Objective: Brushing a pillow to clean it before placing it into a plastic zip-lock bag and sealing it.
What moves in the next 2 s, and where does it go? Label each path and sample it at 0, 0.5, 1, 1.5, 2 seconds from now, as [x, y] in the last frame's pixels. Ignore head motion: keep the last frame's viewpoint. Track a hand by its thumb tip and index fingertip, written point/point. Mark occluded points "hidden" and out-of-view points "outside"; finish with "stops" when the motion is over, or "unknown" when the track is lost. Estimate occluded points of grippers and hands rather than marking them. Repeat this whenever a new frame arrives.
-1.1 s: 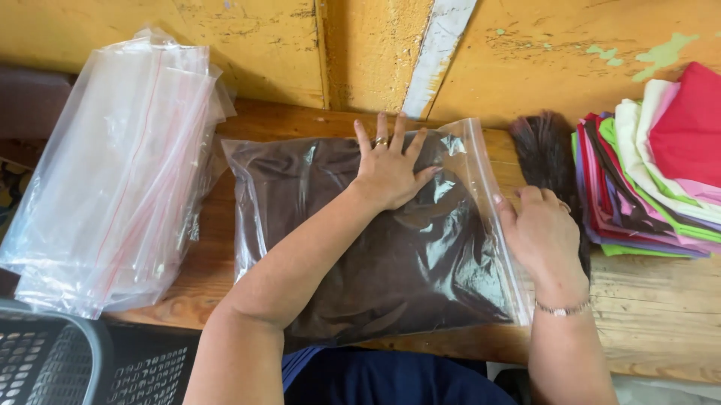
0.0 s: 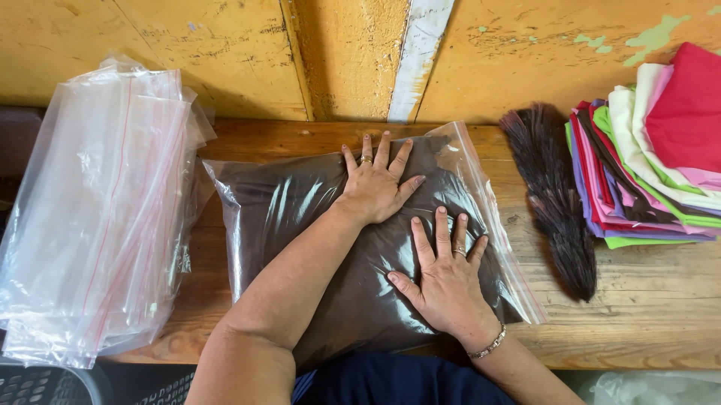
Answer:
left hand: [422, 177]/[410, 141] [418, 172]/[408, 140] [419, 174]/[401, 132] [420, 177]/[400, 134] [437, 211]/[438, 164]
right hand: [389, 275]/[416, 218] [362, 300]/[384, 230] [364, 300]/[386, 234] [407, 274]/[419, 226] [404, 278]/[420, 227]

